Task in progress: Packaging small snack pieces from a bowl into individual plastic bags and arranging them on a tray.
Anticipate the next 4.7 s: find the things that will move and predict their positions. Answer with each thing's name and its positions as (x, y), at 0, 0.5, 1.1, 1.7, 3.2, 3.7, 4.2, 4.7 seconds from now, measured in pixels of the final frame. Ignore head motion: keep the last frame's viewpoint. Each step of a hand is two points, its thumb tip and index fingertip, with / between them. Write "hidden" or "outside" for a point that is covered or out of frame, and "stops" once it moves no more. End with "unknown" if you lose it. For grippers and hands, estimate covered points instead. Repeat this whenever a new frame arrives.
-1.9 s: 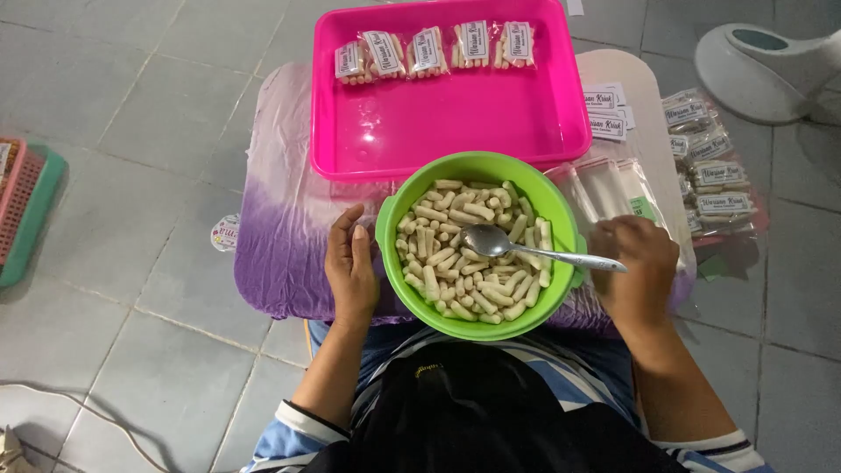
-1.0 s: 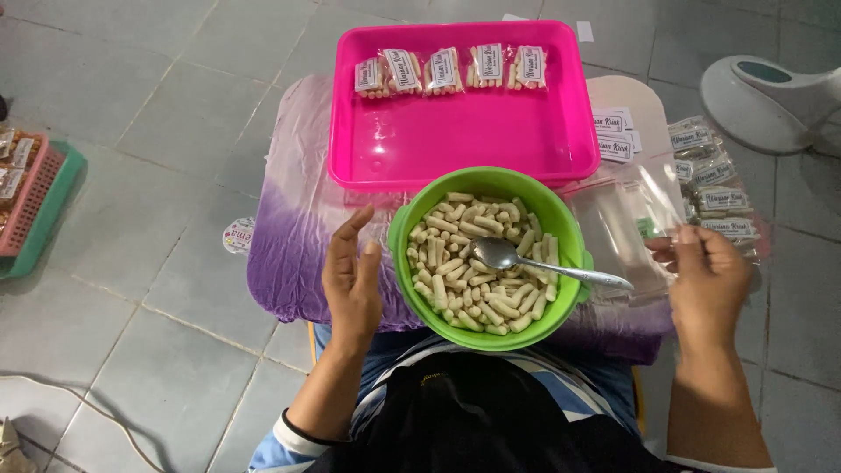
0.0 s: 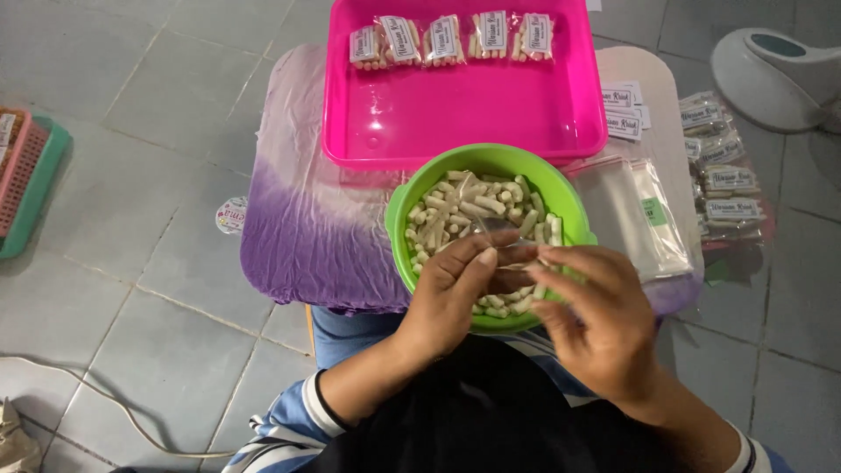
small clear plastic bag: (502, 243) (536, 272) (528, 275) (534, 283) (521, 276) (495, 254) (454, 239) (455, 251)
left hand: (489, 256)/(516, 232) (532, 319)/(550, 305) (518, 302)/(512, 301) (520, 285)/(509, 309) (481, 280)/(479, 271) (484, 274)/(490, 200) (480, 256)/(504, 220) (465, 253)/(466, 203)
right hand: (529, 301)/(535, 269) (570, 275)/(575, 260) (558, 285)/(555, 247) (544, 277)/(549, 261) (581, 313)/(584, 295) (519, 302)/(485, 305) (508, 310)/(468, 274) (501, 310)/(462, 278)

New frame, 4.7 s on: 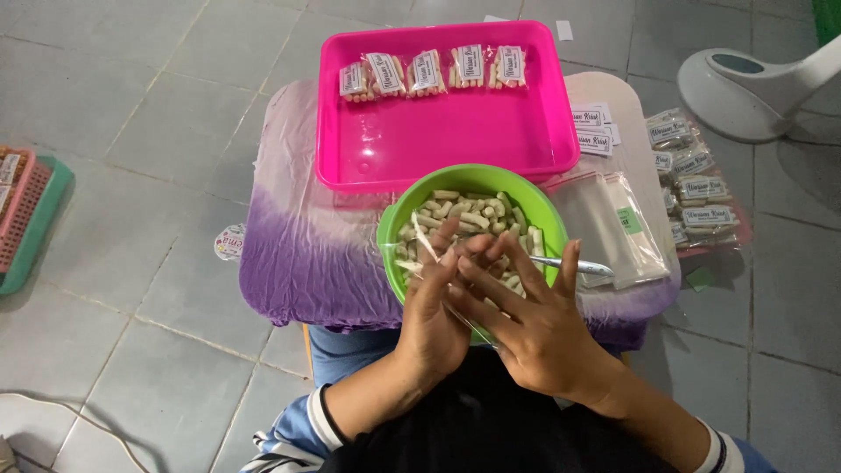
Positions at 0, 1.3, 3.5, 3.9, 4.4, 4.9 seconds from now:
small clear plastic bag: (444, 263) (459, 269) (498, 259) (523, 247) (513, 259) (500, 280)
left hand: (452, 262)/(452, 217) (478, 293)/(459, 231) outside/(569, 383) (483, 288)/(426, 193) (479, 279)/(447, 221) (525, 303)/(535, 249)
right hand: (490, 318)/(451, 288) (551, 321)/(490, 297) (577, 323)/(538, 291) (618, 317)/(569, 275) (601, 313)/(552, 282) (580, 336)/(522, 292)

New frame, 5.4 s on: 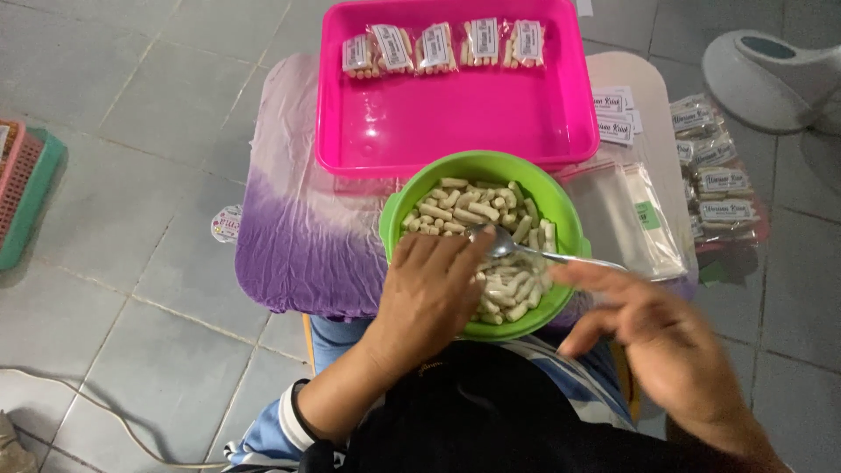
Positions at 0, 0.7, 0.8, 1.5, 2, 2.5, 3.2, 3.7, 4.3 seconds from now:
metal spoon: (545, 255) (544, 249) (534, 251) (527, 232) (509, 268) (523, 272) (532, 268) (545, 260) (524, 248)
small clear plastic bag: (497, 273) (454, 237) (457, 234) (449, 235) (453, 239) (453, 242) (460, 244) (474, 249) (464, 248)
left hand: (472, 280)/(486, 227) (432, 249)/(418, 193) (439, 256)/(428, 203) (432, 261)/(419, 205) (441, 266)/(424, 207) (436, 268)/(417, 212) (443, 281)/(434, 217) (449, 284)/(446, 217) (449, 281)/(439, 217)
right hand: (628, 312)/(583, 294) (591, 276)/(596, 244) (560, 268)/(568, 244) (548, 247)/(537, 235) (566, 313)/(555, 299) (569, 311)/(558, 301) (587, 310)/(579, 301) (598, 301)/(591, 291) (556, 268)/(541, 259)

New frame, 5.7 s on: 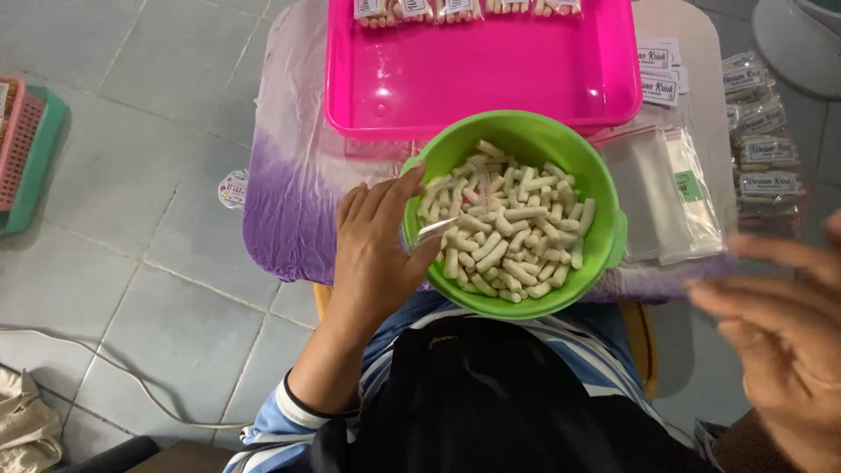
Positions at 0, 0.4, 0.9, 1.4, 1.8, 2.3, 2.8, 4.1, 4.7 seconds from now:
metal spoon: hidden (576, 222) (582, 230) (596, 221) (640, 203) (688, 164) (627, 153) (627, 161) (635, 152)
small clear plastic bag: (460, 208) (501, 181) (501, 165) (502, 170) (485, 176) (501, 185) (515, 185) stops
left hand: (436, 240)/(420, 168) (483, 209)/(469, 140) (477, 195)/(462, 132) (480, 192)/(462, 134) (463, 202)/(444, 134) (481, 211)/(473, 148) (513, 247)/(502, 151) (456, 219)/(479, 165) (445, 199)/(471, 172)
right hand: (704, 310)/(690, 305) (651, 244)/(648, 244) (615, 224)/(605, 217) (649, 214)/(636, 206) (728, 195)/(722, 182) (797, 131)/(775, 120) (695, 113)/(679, 110) (701, 145)/(682, 133) (719, 148)/(700, 138)

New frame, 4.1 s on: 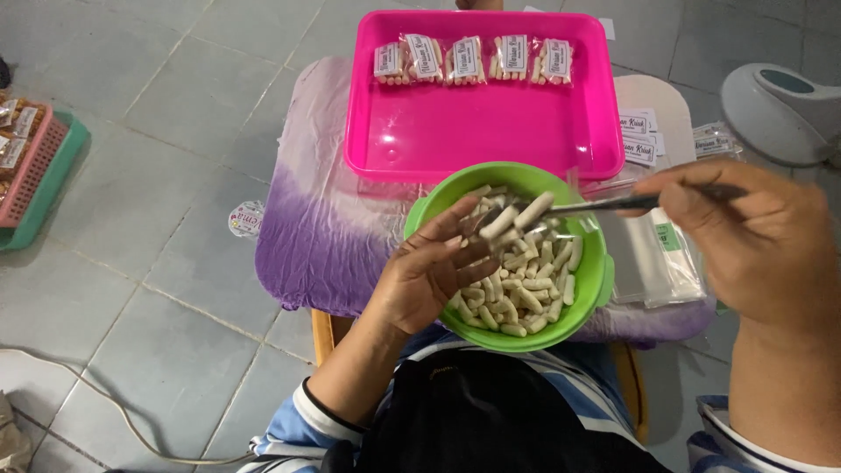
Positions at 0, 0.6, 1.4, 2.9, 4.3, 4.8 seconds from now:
metal spoon: (607, 205) (614, 197) (654, 209) (639, 242) (578, 250) (602, 239)
small clear plastic bag: (513, 221) (513, 219) (509, 224) (501, 247) (453, 203) (456, 204)
left hand: (455, 249)/(477, 202) (445, 232)/(469, 208) (457, 235)/(476, 209) (478, 252)/(473, 211) (410, 217)/(405, 185) (410, 218)/(408, 183)
right hand: (668, 194)/(652, 184) (682, 198)/(667, 189) (775, 220)/(753, 211) (722, 253)/(708, 244) (622, 243)/(609, 233) (648, 232)/(638, 223)

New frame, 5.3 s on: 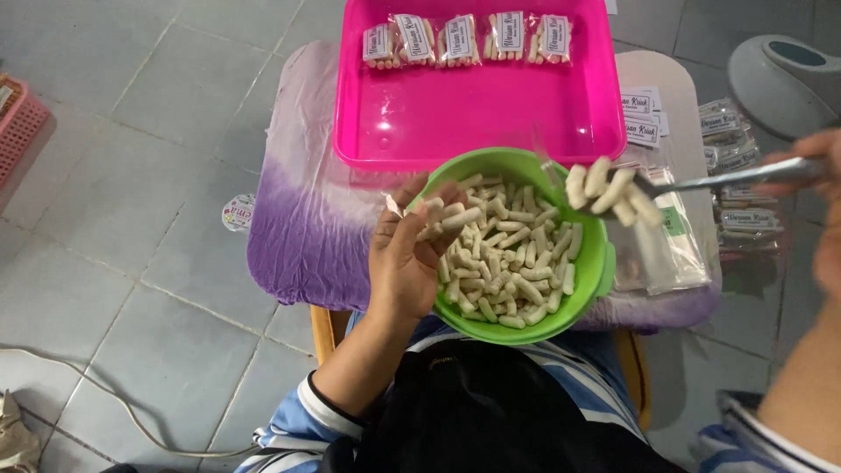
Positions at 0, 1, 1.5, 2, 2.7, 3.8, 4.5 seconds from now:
metal spoon: (696, 183) (660, 168) (644, 210) (673, 241) (628, 251) (632, 277) (631, 272)
small clear plastic bag: (467, 201) (503, 222) (516, 240) (516, 245) (522, 240) (527, 250) (523, 247)
left hand: (423, 210)/(423, 179) (461, 234)/(477, 199) (478, 244)/(497, 216) (469, 252)/(483, 237) (482, 250)/(499, 228) (491, 258)/(485, 241) (498, 259)/(497, 224)
right hand: (810, 219)/(787, 148) (794, 161)/(748, 151) (760, 210)/(736, 202) (825, 269)/(795, 255) (706, 278)/(703, 279) (735, 314)/(731, 314) (746, 328)/(735, 326)

